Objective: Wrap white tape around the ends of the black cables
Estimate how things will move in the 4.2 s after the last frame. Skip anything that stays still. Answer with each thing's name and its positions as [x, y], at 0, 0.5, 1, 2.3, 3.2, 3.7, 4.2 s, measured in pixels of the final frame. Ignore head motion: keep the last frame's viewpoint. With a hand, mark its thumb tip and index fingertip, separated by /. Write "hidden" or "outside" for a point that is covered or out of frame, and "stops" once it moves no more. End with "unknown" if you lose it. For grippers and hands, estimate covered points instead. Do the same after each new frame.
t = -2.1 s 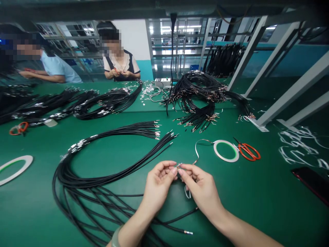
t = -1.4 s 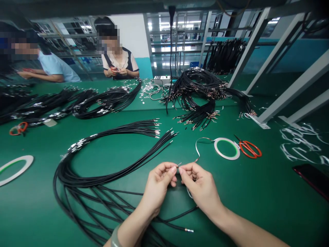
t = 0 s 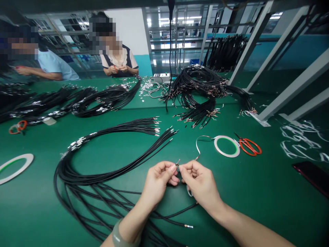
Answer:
black cable: [133, 192] [132, 191] [131, 191] [128, 193] [128, 193] [129, 198] [128, 194]
white tape strip: [195, 161] [194, 160] [194, 160] [191, 160] [185, 175] [186, 169] [187, 164]
left hand: [179, 166]/[178, 169] [177, 166]/[178, 173] [177, 166]/[178, 173] [175, 166]/[175, 174] [175, 165]/[177, 171] [177, 171]/[177, 171] [178, 171]/[177, 176]
right hand: [181, 168]/[181, 173] [181, 168]/[179, 172] [180, 166]/[177, 166] [177, 168]/[176, 168] [181, 161]/[179, 162] [187, 158]/[186, 156] [183, 163]/[185, 155]

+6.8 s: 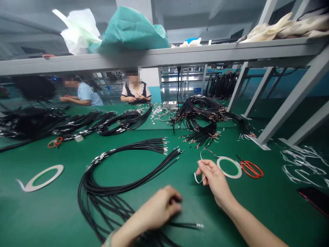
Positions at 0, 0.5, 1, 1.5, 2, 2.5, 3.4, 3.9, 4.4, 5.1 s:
black cable: [135, 212] [136, 195] [140, 196] [143, 196] [139, 195] stops
white tape strip: [202, 163] [199, 169] [190, 179] [190, 182] [179, 189] [180, 189] [180, 193] [180, 185] stops
left hand: [177, 206]/[181, 200] [175, 177]/[176, 185] [177, 186]/[176, 195] [178, 186]/[179, 191] [175, 185]/[175, 179] [173, 184]/[175, 184] [178, 187]/[174, 181] [178, 187]/[178, 185] [178, 188]/[178, 188] [178, 188]/[179, 189]
right hand: [200, 163]/[199, 165] [192, 171]/[195, 166] [182, 179]/[187, 172] [181, 182]/[185, 175] [180, 190]/[175, 181] [183, 188]/[175, 182] [182, 187]/[176, 182] [181, 188]/[175, 184] [180, 190]/[175, 183] [186, 191]/[180, 175]

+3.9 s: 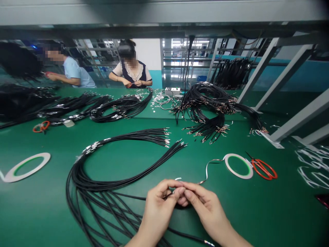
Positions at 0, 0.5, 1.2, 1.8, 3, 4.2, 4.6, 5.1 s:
black cable: [136, 198] [136, 196] [138, 197] [137, 199] [140, 200] [141, 202] [143, 201] [144, 200]
white tape strip: [185, 187] [186, 188] [187, 185] [197, 182] [194, 177] [194, 193] [195, 199] [195, 199]
left hand: [183, 190]/[183, 186] [183, 192]/[183, 191] [182, 191]/[183, 192] [182, 187]/[178, 180] [185, 190]/[186, 188] [185, 189]/[185, 182] [185, 191]/[186, 187] [186, 193]/[193, 185]
right hand: [187, 192]/[179, 185] [187, 194]/[180, 185] [193, 195]/[186, 176] [189, 190]/[184, 189] [193, 181]/[188, 177] [192, 187]/[192, 192] stops

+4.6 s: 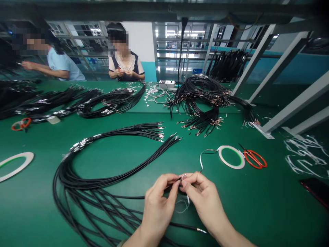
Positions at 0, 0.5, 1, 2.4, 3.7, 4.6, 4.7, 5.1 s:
white tape strip: [188, 192] [188, 192] [188, 192] [187, 193] [197, 173] stops
left hand: [178, 185]/[179, 180] [179, 186]/[186, 179] [179, 183]/[183, 176] [178, 183]/[182, 177] [182, 180]/[182, 179] [179, 177]/[177, 172] [179, 178]/[177, 172] [178, 177]/[176, 176]
right hand: [184, 181]/[184, 186] [185, 180]/[185, 185] [184, 180]/[184, 185] [183, 181]/[184, 184] [182, 180]/[182, 186] [182, 180]/[177, 181] [182, 180]/[177, 181] [182, 179]/[179, 184]

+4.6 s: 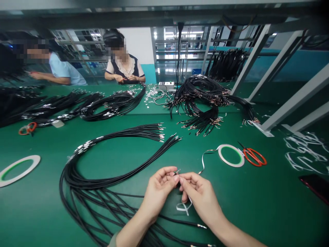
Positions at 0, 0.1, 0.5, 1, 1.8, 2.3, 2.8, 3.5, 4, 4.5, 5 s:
black cable: [135, 196] [135, 196] [135, 197] [135, 196] [134, 197] [134, 197] [132, 198] [131, 197] [127, 199] [130, 201] [132, 203]
white tape strip: [197, 174] [197, 175] [197, 173] [196, 173] [195, 173] [195, 173] [194, 173] [193, 171] [190, 168] [195, 179] [186, 175]
left hand: [179, 176]/[177, 171] [179, 176]/[177, 171] [178, 176]/[176, 175] [178, 175]/[177, 177] [180, 178]/[177, 178] [178, 176]/[177, 181] [176, 176]/[176, 186] [175, 175]/[176, 188] [174, 179]/[174, 187] [179, 179]/[180, 182] [180, 181]/[180, 184]
right hand: [182, 178]/[178, 180] [182, 178]/[178, 179] [181, 177]/[179, 183] [181, 178]/[177, 180] [180, 176]/[178, 181] [179, 178]/[177, 182] [178, 177]/[176, 183] [178, 177]/[176, 183] [177, 177]/[176, 185] [190, 166]/[188, 169] [180, 175]/[183, 172]

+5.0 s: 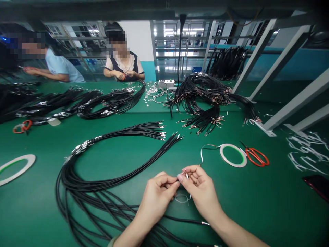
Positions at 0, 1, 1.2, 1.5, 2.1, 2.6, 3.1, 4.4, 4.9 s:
black cable: [131, 206] [122, 212] hidden hidden hidden hidden hidden hidden hidden
black cable: hidden hidden hidden hidden hidden hidden [139, 168] [130, 183] [136, 188]
white tape strip: [188, 176] [195, 174] [193, 176] [185, 188] [184, 190] [180, 189] [190, 176] [185, 191] [201, 174]
left hand: [181, 183]/[181, 185] outside/[192, 246] outside/[199, 242] [175, 174]/[172, 172] [182, 181]/[178, 176] [178, 181]/[180, 182] [141, 168]/[140, 165] [167, 170]/[169, 169] [183, 172]/[188, 173]
right hand: [182, 176]/[184, 173] [197, 163]/[193, 160] [194, 166]/[190, 162] [185, 179]/[179, 172] [182, 182]/[178, 166] [179, 185]/[174, 171] [188, 172]/[183, 173] [185, 181]/[182, 182] [206, 165]/[200, 165]

